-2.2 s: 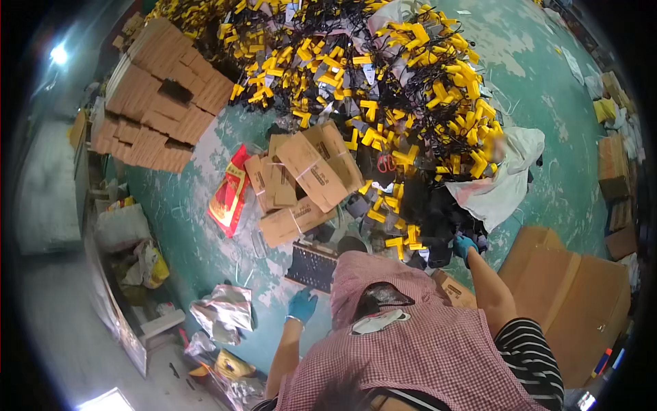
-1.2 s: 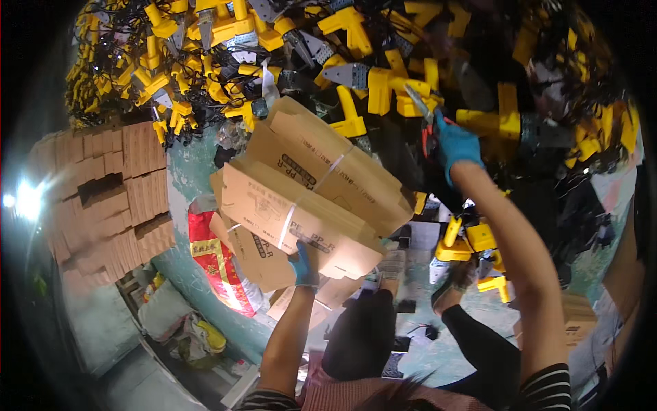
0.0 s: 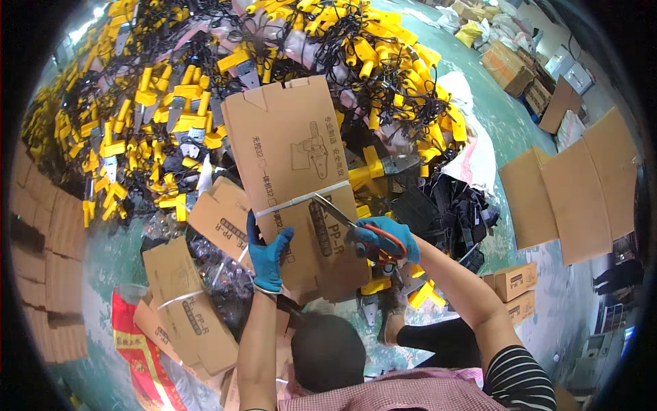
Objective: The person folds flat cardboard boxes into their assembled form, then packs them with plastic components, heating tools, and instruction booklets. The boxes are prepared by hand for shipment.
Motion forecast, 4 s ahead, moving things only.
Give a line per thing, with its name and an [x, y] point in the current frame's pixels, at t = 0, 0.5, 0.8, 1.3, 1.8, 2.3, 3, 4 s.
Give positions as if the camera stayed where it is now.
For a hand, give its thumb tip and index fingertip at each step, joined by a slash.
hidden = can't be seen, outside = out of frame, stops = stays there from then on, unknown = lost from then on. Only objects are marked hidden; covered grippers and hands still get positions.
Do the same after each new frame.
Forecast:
red-handled scissors: [361, 231] [355, 180] [363, 170] [358, 270] [328, 285] [393, 219] [318, 202] [344, 199]
bundle of flat cardboard boxes: [295, 190] [308, 157] [312, 168] [312, 168] [312, 168] [312, 168] [312, 168] hidden
bundle of flat cardboard boxes: [224, 218] [224, 218] [224, 218] [253, 244] [246, 249] [264, 154] [297, 143] [298, 165]
left hand: [289, 230]/[257, 208] [290, 177]/[281, 159] [238, 209]/[215, 210] [268, 262]/[262, 258] [228, 277]/[237, 271] [277, 205]/[286, 197] [280, 157]/[260, 136] [305, 201]/[264, 173]
right hand: [355, 230]/[356, 244] [347, 179]/[343, 192] [359, 179]/[354, 179] [350, 265]/[353, 252] [319, 293]/[316, 276] [400, 209]/[398, 198] [315, 196]/[304, 199] [341, 204]/[350, 193]

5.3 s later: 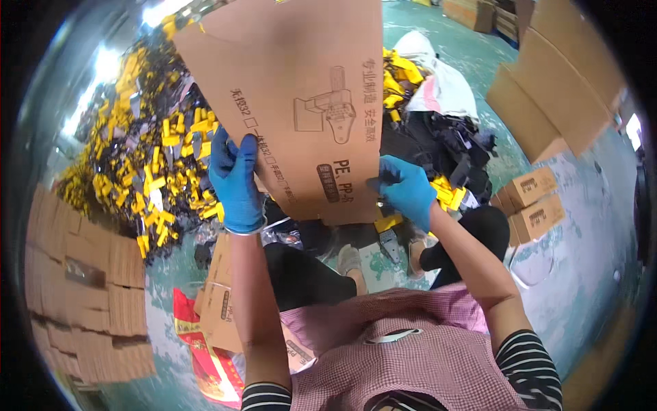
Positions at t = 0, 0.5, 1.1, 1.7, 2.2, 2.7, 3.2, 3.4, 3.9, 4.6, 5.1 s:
brown PE PP-R cardboard box: [303, 113] [343, 213] [376, 229] [398, 245] [390, 260] [329, 227] [252, 291] [265, 321] [413, 232] [379, 223] [374, 234]
black plastic stand: hidden hidden hidden hidden hidden hidden [471, 168] [457, 176] [493, 188] [449, 193] hidden
left hand: [248, 146]/[238, 126] [308, 192]/[291, 176] [333, 242]/[329, 225] [391, 266]/[377, 231] [383, 285]/[383, 245] [265, 252]/[241, 227] [134, 209]/[147, 204] [150, 258]/[144, 264] [386, 300]/[380, 227] [359, 267]/[375, 215] [350, 269]/[361, 221]
right hand: [370, 175]/[368, 155] [366, 229]/[357, 197] [383, 212]/[392, 179] [414, 246]/[408, 225] [399, 258]/[396, 232] [434, 234]/[425, 208] [456, 190]/[468, 174] [454, 194]/[465, 175] [482, 213]/[496, 196] [441, 224]/[453, 199] [441, 208]/[426, 203]

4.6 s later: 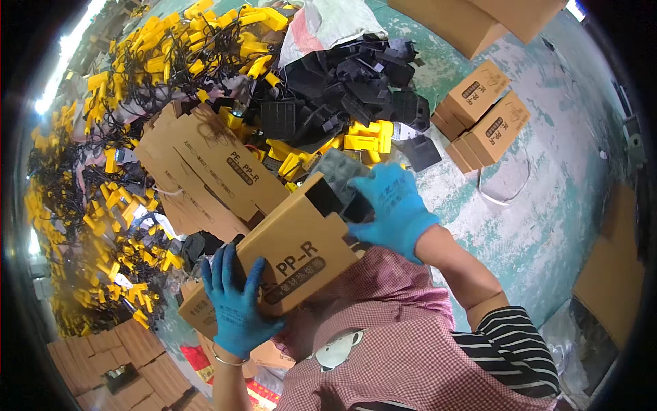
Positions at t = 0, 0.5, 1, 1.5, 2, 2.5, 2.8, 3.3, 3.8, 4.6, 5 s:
brown PE PP-R cardboard box: [275, 257] [277, 266] [280, 262] [293, 266] [291, 281] [301, 265] [314, 275] [322, 240] [287, 218] [246, 266] [249, 267]
yellow heating tool with cord: [372, 174] [372, 174] [372, 174] [507, 205] [422, 207] [374, 202] [384, 223] [324, 228] [263, 232] hidden hidden
left hand: [279, 308]/[261, 259] [270, 314]/[250, 272] [287, 319]/[249, 269] [284, 310]/[262, 269] [290, 323]/[274, 281] [298, 310]/[282, 263] [309, 308]/[295, 247] [289, 287]/[266, 206] [293, 301]/[255, 247] [253, 296]/[249, 283] [206, 301]/[197, 276]
right hand: [351, 222]/[359, 179] [350, 193]/[330, 191] [362, 117]/[368, 114] [596, 174]/[590, 191] [519, 135]/[514, 159] [424, 155]/[424, 160] [420, 196]/[412, 210] [524, 134]/[510, 133] [326, 326]/[295, 314] [287, 279]/[241, 249] [316, 250]/[296, 240]

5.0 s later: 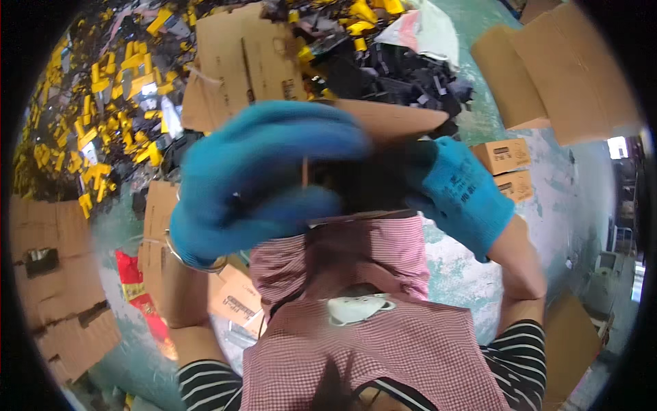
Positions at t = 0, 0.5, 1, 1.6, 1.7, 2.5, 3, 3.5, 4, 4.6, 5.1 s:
brown PE PP-R cardboard box: [359, 170] [381, 209] [352, 192] [355, 179] [338, 190] [352, 213] [341, 196] [344, 199] [379, 218] [381, 229] [379, 231]
small clear bag of parts: hidden [225, 204] [217, 186] [370, 181] [343, 201] hidden hidden hidden hidden hidden hidden
left hand: [295, 180]/[308, 144] [231, 201]/[222, 205] [211, 203]/[204, 194] [310, 201]/[282, 133] [310, 206]/[279, 149] [319, 252]/[318, 201] [318, 230]/[312, 190] [307, 245]/[321, 235] [364, 225]/[373, 187] [372, 218]/[372, 193] [366, 217]/[366, 194]
right hand: [409, 191]/[399, 173] [425, 189]/[410, 164] [396, 243]/[384, 197] [417, 181]/[419, 131] [379, 198]/[389, 146] [389, 240]/[379, 177] [372, 226]/[358, 173] [384, 220]/[367, 205] [374, 263]/[375, 245] [370, 268]/[365, 252] [374, 272]/[367, 266]

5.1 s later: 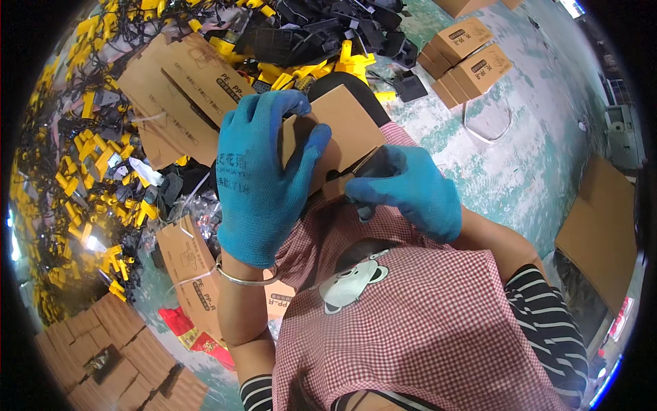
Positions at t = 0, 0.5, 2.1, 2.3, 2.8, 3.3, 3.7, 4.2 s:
brown PE PP-R cardboard box: [337, 139] [332, 136] [430, 66] [423, 77] [460, 64] hidden hidden hidden
stack of packed cardboard boxes: [464, 62] [464, 62] [470, 69] [467, 75] [490, 94] [508, 101] [503, 95] [500, 84]
left hand: [315, 132]/[299, 109] [330, 182]/[319, 123] [195, 202]/[181, 197] [199, 197]/[184, 195] [192, 201]/[180, 203] [198, 369]/[188, 369] [215, 263]/[204, 267] [211, 97]/[205, 98]
right hand: [354, 184]/[353, 185] [381, 191]/[359, 168] [410, 29]/[414, 29] [420, 63]/[425, 62] [433, 75]/[433, 69] [460, 111]/[461, 105] [471, 122]/[465, 108] [500, 116]/[504, 91]

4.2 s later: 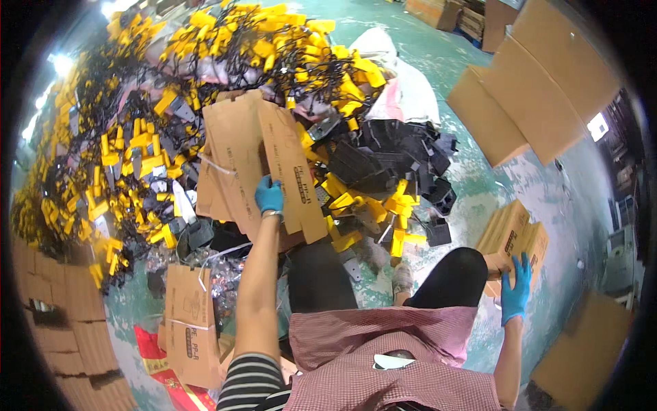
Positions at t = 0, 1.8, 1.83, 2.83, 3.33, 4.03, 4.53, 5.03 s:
brown PE PP-R cardboard box: [292, 173] [394, 307] [390, 308] [325, 274] [362, 279] [353, 271] [402, 264] [362, 279]
black plastic stand: [437, 232] [437, 232] [437, 232] [437, 232] [437, 232] [435, 223] [484, 257] [414, 257]
left hand: [278, 181]/[272, 177] [388, 327]/[385, 292] [385, 330]/[385, 296] [264, 314]/[241, 283] [189, 275]/[174, 248] [332, 316]/[341, 275] [378, 304]/[400, 248] [355, 312]/[371, 269]
right hand: [505, 276]/[515, 256] [421, 296]/[412, 270] [422, 296]/[412, 273] [434, 287]/[431, 264] [443, 248]/[435, 239] [429, 227]/[432, 227] [496, 278]/[500, 264] [450, 261]/[439, 253]

